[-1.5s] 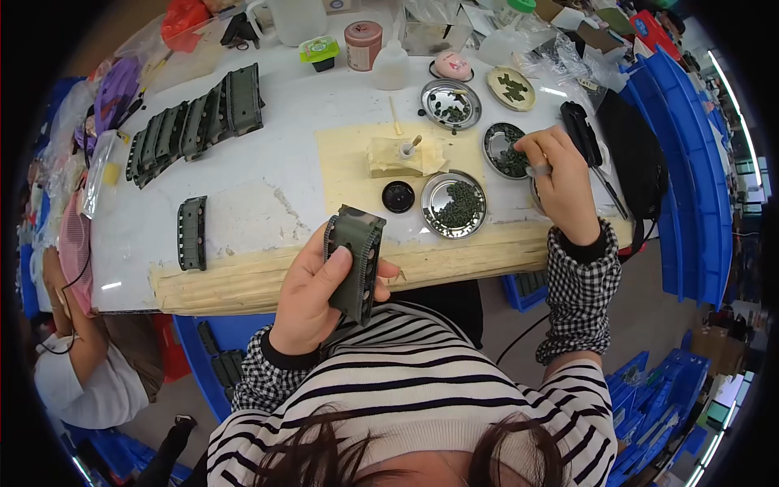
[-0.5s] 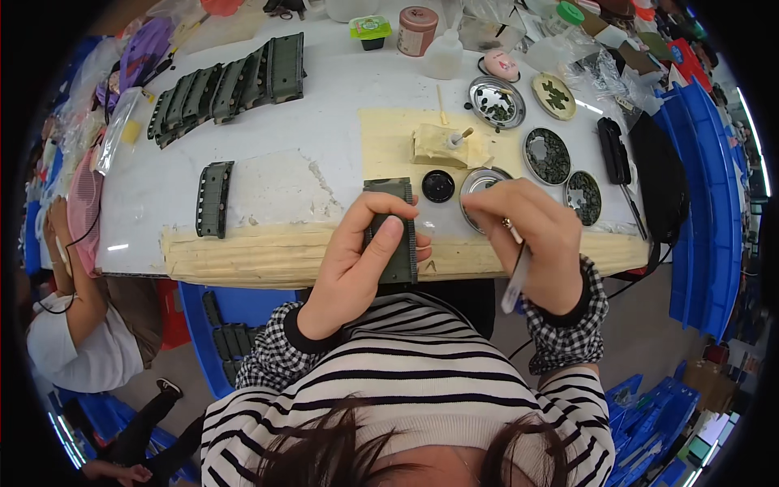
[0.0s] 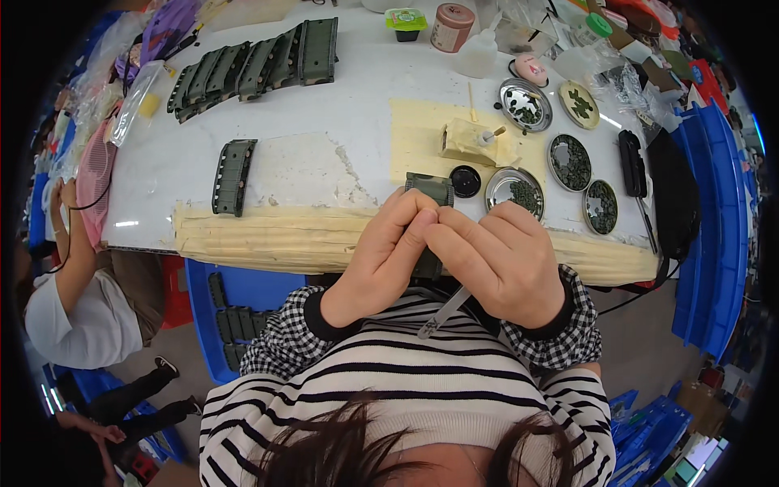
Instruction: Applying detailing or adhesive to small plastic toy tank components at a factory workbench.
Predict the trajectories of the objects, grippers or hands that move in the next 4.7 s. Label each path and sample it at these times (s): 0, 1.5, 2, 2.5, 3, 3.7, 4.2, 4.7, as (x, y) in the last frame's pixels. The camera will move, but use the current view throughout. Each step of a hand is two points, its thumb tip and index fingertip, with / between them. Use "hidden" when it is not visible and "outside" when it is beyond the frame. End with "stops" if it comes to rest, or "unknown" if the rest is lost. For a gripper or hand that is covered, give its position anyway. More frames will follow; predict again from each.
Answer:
green camouflage toy tank hull: (430, 201) (428, 225) (434, 226) (411, 224) (422, 235) (424, 231) (417, 220) (428, 228)
metal tweezers: (446, 310) (483, 293) (474, 302) (612, 220) (609, 207) (481, 303) (466, 305) (474, 287)
left hand: (428, 216)/(434, 234) (427, 237)/(385, 153) (431, 237)/(384, 147) (422, 225)/(406, 157) (428, 232)/(416, 171) (427, 220)/(443, 230) (411, 213)/(428, 225) (427, 245)/(418, 161)
right hand: (457, 248)/(436, 221) (480, 229)/(467, 192) (477, 235)/(472, 195) (606, 212)/(610, 206) (604, 203)/(608, 201) (452, 235)/(448, 209) (442, 235)/(441, 214) (452, 214)/(456, 195)

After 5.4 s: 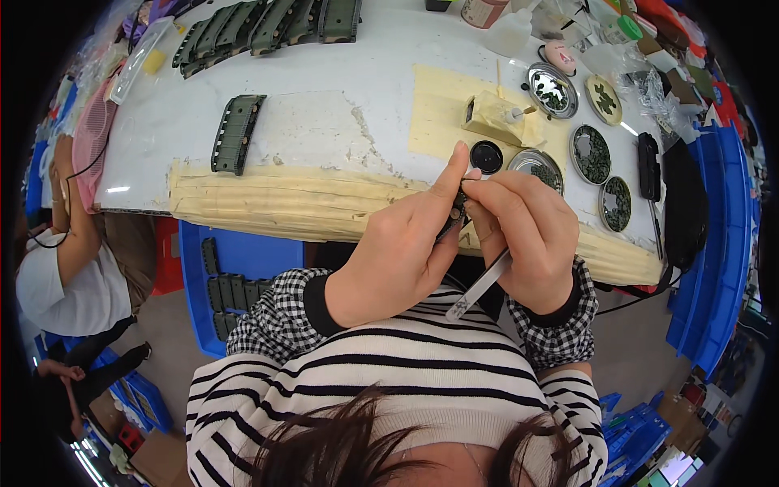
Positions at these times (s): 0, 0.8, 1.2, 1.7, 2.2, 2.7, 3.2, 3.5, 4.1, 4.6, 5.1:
green camouflage toy tank hull: (454, 212) (431, 204) (436, 223) (435, 224) (432, 212) (431, 194) (437, 199) (435, 198) (435, 179) (442, 198) (448, 196)
metal tweezers: (480, 285) (554, 158) (599, 220) (597, 222) (599, 233) (600, 245) (584, 231) (599, 222) (557, 176) (545, 249) (521, 274)
needle glue applicator with wooden handle: (528, 111) (532, 111) (538, 148) (533, 150) (557, 116) (548, 158) (523, 164) (538, 156) (525, 106) stops
left hand: (442, 225)/(463, 147) (422, 158)/(464, 149) (428, 166)/(487, 166) (424, 169)/(483, 166) (414, 161)/(469, 151) (456, 210)/(426, 113) (463, 215)/(431, 121) (460, 215)/(431, 121) (446, 197)/(442, 142) (418, 193)/(455, 165) (435, 215)/(459, 178)
right hand: (475, 212)/(474, 181) (540, 119)/(548, 106) (539, 152)/(532, 139) (536, 153)/(528, 146) (559, 122)/(564, 116) (537, 161)/(536, 146) (525, 165)/(519, 157) (542, 158)/(536, 147) (541, 127)/(548, 103) (488, 191)/(503, 165) (487, 195)/(499, 169)

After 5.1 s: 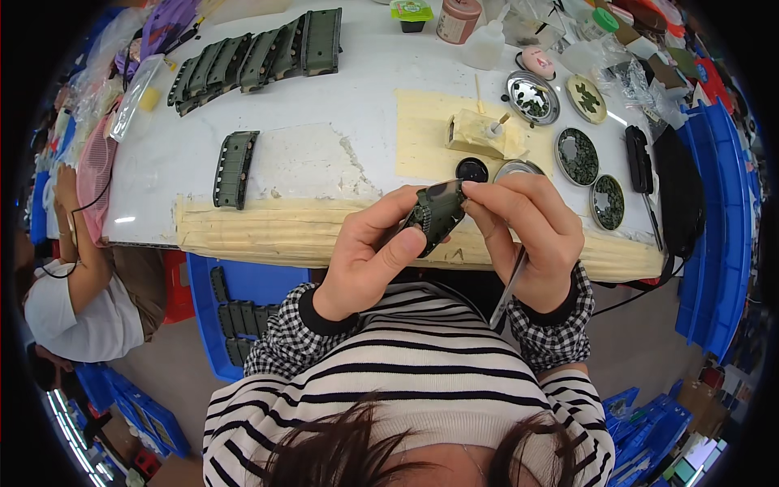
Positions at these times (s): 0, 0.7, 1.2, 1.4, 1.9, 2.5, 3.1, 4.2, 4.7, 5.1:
green camouflage toy tank hull: (433, 217) (423, 221) (422, 226) (417, 215) (413, 221) (421, 225) (427, 204) (276, 168) (270, 167) (270, 167)
metal tweezers: (509, 285) (518, 290) (523, 276) (571, 180) (594, 234) (574, 222) (523, 165) (547, 462) (624, 322) (596, 295)
needle glue applicator with wooden handle: (503, 119) (503, 119) (503, 119) (503, 119) (520, 153) (496, 166) (505, 116) (498, 117) stops
left hand: (420, 236)/(444, 198) (446, 233)/(446, 181) (448, 239)/(449, 191) (439, 225)/(435, 185) (439, 230)/(443, 166) (443, 235)/(455, 179) (398, 192)/(443, 173) (295, 174)/(262, 144) (264, 114)/(240, 106) (263, 48)/(239, 41)
right hand: (471, 212)/(478, 186) (465, 220)/(466, 192) (467, 219)/(467, 196) (522, 138)/(534, 114) (533, 149)/(535, 140) (503, 166)/(492, 161) (512, 125)/(515, 116) outside/(438, 461) (564, 360)/(548, 326) (686, 326)/(577, 275)

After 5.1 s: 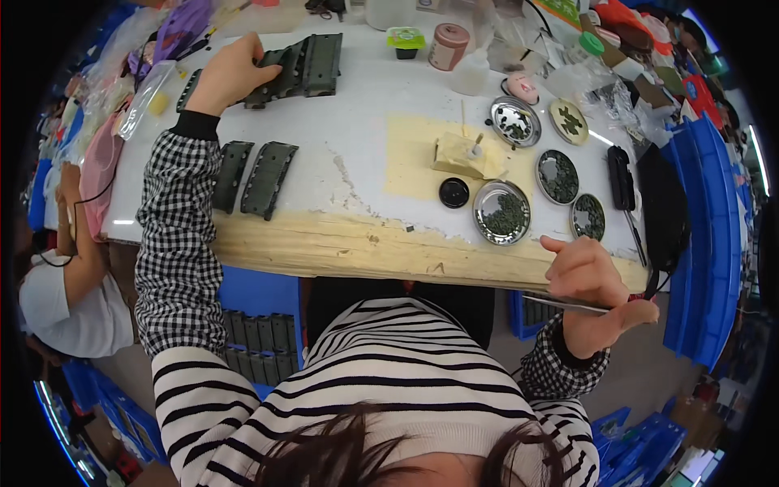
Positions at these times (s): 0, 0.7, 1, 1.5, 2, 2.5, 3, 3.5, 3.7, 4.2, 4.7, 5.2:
green camouflage toy tank hull: (264, 75) (391, 206) (401, 215) (440, 250) (431, 246) (428, 243) (375, 210) (367, 211) (367, 206) (379, 210) stops
metal tweezers: (570, 304) (536, 230) (536, 230) (504, 280) (510, 250) (508, 247) (519, 213) (517, 211) (527, 219) (506, 241) (505, 241) (501, 262)
left hand: (272, 65)/(252, 56) (392, 196)/(394, 171) (393, 201)/(397, 167) (421, 210)/(438, 234) (414, 205)/(426, 243) (415, 208)/(426, 240) (380, 211)/(387, 174) (365, 204)/(377, 178) (360, 195)/(376, 175) (379, 198)/(394, 182) (377, 201)/(392, 182) (381, 204)/(386, 182)
right hand: (662, 330)/(552, 287) (501, 220)/(502, 213) (500, 221)/(500, 214) (455, 282)/(450, 238) (465, 250)/(453, 228) (465, 241)/(450, 227) (484, 197)/(476, 193) (478, 195)/(471, 192) (505, 203)/(482, 204) (467, 230)/(449, 220) (462, 229)/(449, 219) (452, 243)/(444, 228)

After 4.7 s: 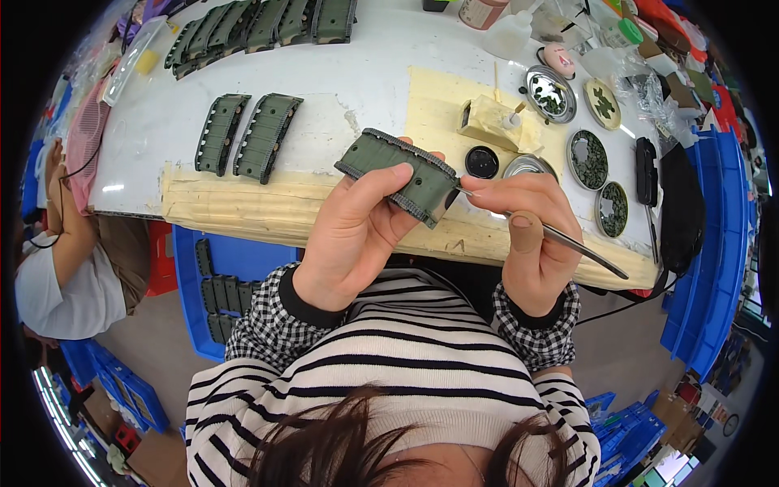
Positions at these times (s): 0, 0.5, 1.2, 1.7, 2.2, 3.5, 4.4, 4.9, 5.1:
green camouflage toy tank hull: (398, 177) (397, 178) (402, 189) (402, 191) (384, 181) (448, 221) (448, 216) (388, 180) (389, 180)
metal tweezers: (545, 229) (538, 251) (538, 281) (536, 283) (583, 218) (517, 303) (537, 293) (549, 190) (547, 191)
left hand: (396, 166)/(412, 145) (401, 170)/(406, 144) (399, 185)/(408, 143) (399, 187)/(411, 148) (387, 175)/(395, 144) (447, 183)/(449, 216) (441, 192)/(461, 191) (396, 182)/(399, 137) (393, 174)/(393, 140)
right hand: (499, 210)/(483, 195) (484, 223)/(477, 206) (482, 256)/(482, 229) (482, 255)/(483, 230) (552, 193)/(543, 188) (464, 292)/(469, 239) (484, 264)/(495, 228) (504, 169)/(497, 161) (503, 170)/(496, 163)

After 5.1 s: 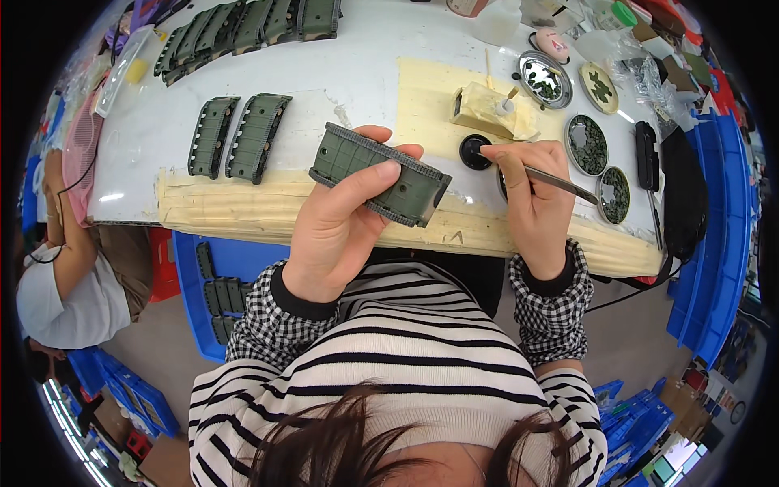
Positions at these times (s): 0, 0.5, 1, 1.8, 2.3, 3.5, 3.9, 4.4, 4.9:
green camouflage toy tank hull: (380, 174) (387, 168) (389, 168) (393, 169) (395, 173) (415, 116) (424, 128) (431, 123) (436, 132)
metal tweezers: (545, 178) (541, 249) (531, 246) (520, 268) (521, 277) (587, 289) (575, 307) (557, 257) (534, 246)
left hand: (384, 167)/(383, 133) (381, 144)/(396, 137) (387, 141)/(406, 134) (392, 145)/(406, 130) (390, 151)/(406, 132) (332, 92)/(436, 107) (341, 104)/(442, 120) (355, 89)/(441, 114) (357, 93)/(427, 110)
right hand: (499, 159)/(491, 151) (495, 236)/(474, 215) (476, 231)/(459, 213) (458, 255)/(449, 227) (458, 264)/(451, 232) (591, 315)/(576, 234) (574, 327)/(544, 237) (495, 254)/(524, 188) (496, 220)/(488, 170)

